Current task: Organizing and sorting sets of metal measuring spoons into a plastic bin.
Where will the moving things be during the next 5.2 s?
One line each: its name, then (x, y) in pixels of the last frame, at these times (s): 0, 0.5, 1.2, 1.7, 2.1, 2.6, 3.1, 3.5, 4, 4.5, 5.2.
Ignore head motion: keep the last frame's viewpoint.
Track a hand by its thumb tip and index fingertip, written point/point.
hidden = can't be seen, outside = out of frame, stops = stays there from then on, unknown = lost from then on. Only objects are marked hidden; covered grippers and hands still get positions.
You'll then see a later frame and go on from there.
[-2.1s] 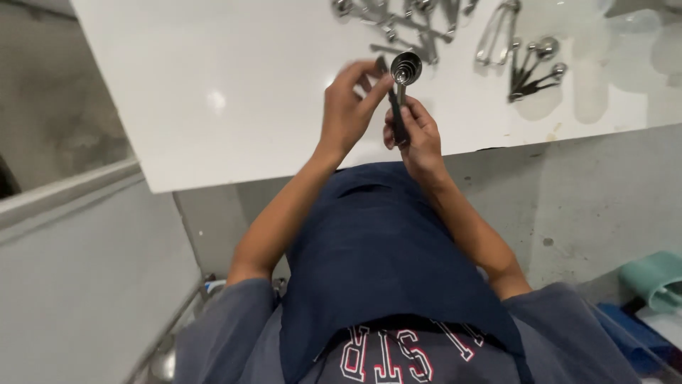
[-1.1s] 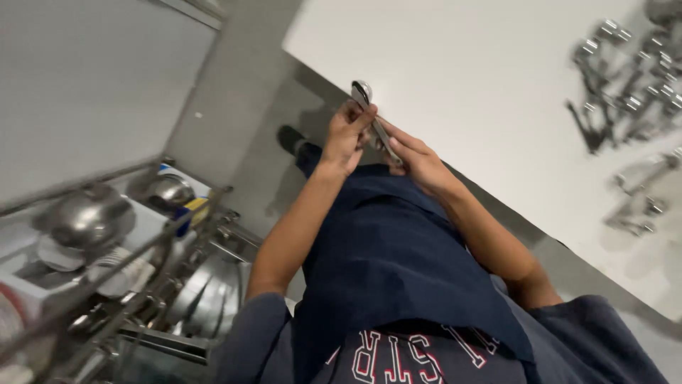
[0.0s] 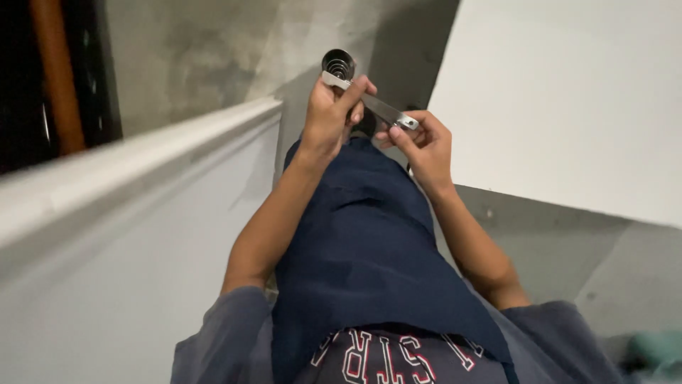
steel measuring spoon set: (365, 96) outside outside outside outside outside outside outside outside outside hidden
left hand: (362, 78)/(358, 74) outside outside outside outside outside outside outside outside outside outside
right hand: (395, 129)/(396, 118) outside outside outside outside outside outside outside outside outside outside

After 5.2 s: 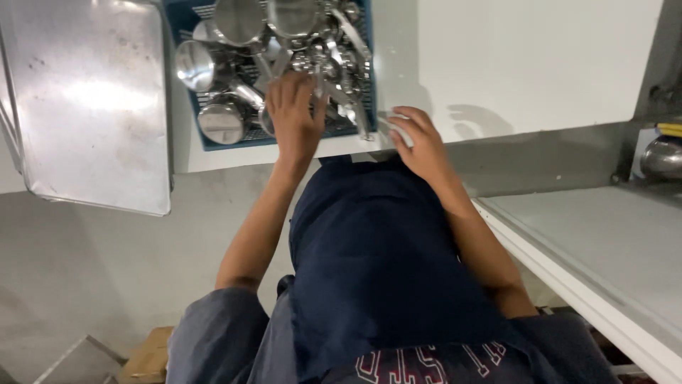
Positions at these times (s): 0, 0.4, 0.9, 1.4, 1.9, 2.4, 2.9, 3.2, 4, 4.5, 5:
left hand: (326, 98)/(316, 81) (535, 155)/(551, 135) outside outside outside outside outside outside outside outside outside
right hand: (391, 134)/(390, 120) (577, 159)/(585, 145) outside outside outside outside outside outside outside outside outside

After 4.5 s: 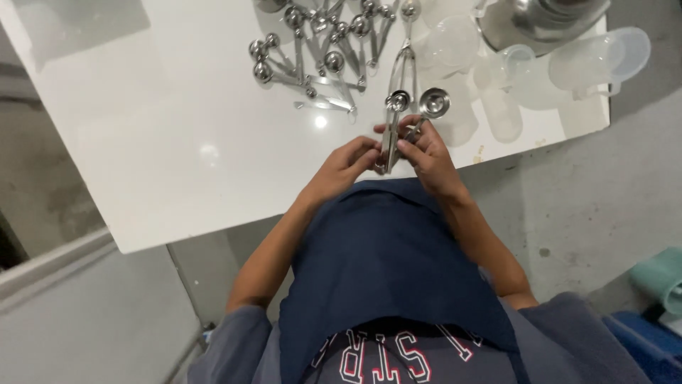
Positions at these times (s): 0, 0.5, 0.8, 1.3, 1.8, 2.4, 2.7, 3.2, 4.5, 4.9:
steel measuring spoon set: (403, 128) (382, 123) (385, 133) (380, 130) (379, 131) (410, 115) (374, 140) (325, 173) (94, 355) (47, 336)
left hand: (374, 153)/(383, 150) (371, 148)/(373, 138) (375, 150)/(374, 140) (362, 138)/(353, 120) (372, 141)/(368, 122) (353, 147)/(374, 151) (360, 130)/(363, 110) (318, 176)/(322, 154) (84, 362)/(76, 357) (39, 340)/(42, 331)
right hand: (401, 141)/(400, 125) (394, 129)/(382, 117) (387, 136)/(377, 130) (384, 131)/(369, 125) (384, 133)/(368, 125) (420, 110)/(416, 92) (392, 128)/(367, 130) (323, 179)/(314, 183) (104, 346)/(115, 344) (50, 333)/(59, 327)

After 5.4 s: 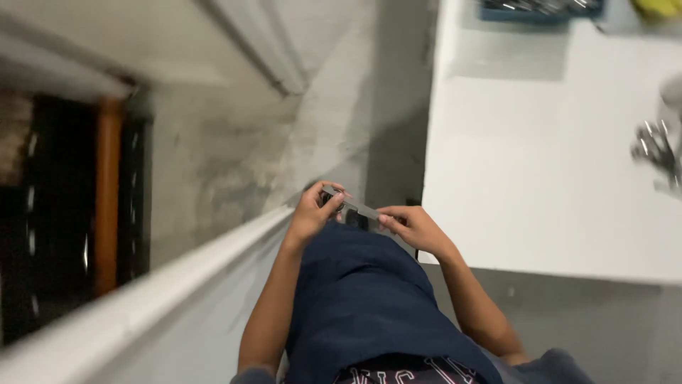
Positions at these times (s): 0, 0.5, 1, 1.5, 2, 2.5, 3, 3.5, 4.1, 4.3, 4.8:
steel measuring spoon set: (350, 203) (347, 67) outside outside outside outside hidden hidden hidden hidden hidden
left hand: (342, 195)/(342, 190) (351, 51)/(351, 45) outside outside outside outside outside (482, 55)/(498, 51) (466, 353)/(492, 365) outside outside
right hand: (381, 218)/(375, 214) (345, 96)/(341, 95) outside outside outside outside (420, 67)/(429, 76) (384, 189)/(395, 197) outside outside outside

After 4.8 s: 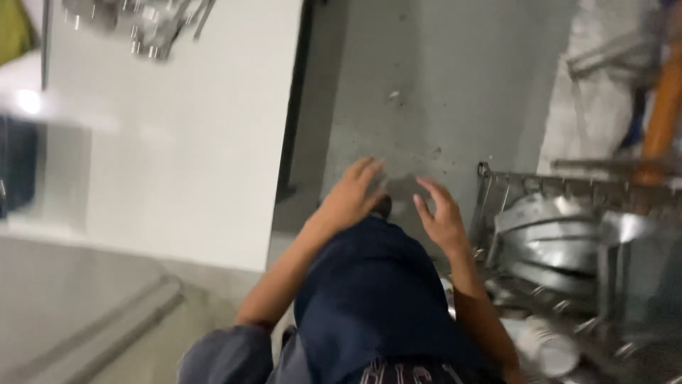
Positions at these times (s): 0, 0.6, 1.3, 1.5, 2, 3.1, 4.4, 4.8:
steel measuring spoon set: hidden outside outside outside outside outside (279, 227) (308, 368)
left hand: (382, 191)/(381, 158) (285, 70)/(270, 57) (244, 11)/(237, 27) (246, 8)/(241, 26) (239, 1)/(242, 16) outside (298, 209)/(292, 223) (320, 323)/(316, 332)
right hand: (416, 196)/(420, 179) (303, 47)/(297, 35) outside outside outside outside (294, 195)/(305, 195) (317, 317)/(323, 317)

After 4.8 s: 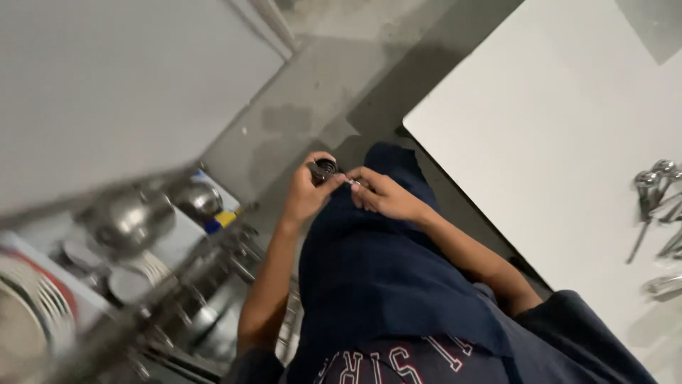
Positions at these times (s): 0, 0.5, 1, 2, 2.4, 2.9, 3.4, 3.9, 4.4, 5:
steel measuring spoon set: (335, 174) (356, 2) outside outside outside hidden hidden hidden hidden hidden
steel measuring spoon set: (654, 194) (654, 194) (654, 194) (654, 194) (654, 194) (654, 194) (654, 194) (654, 175) (659, 136) (648, 56)
left hand: (342, 177)/(332, 162) (366, 9)/outside outside outside outside outside (653, 27)/(656, 39) (639, 31)/(636, 42) (635, 22)/(627, 35) (640, 25)/(615, 39)
right hand: (354, 185)/(344, 183) (365, 22)/(360, 24) outside outside outside (665, 18)/(659, 26) (647, 201)/(673, 200) (649, 191)/(650, 192) (636, 130)/(640, 133) (605, 51)/(605, 51)

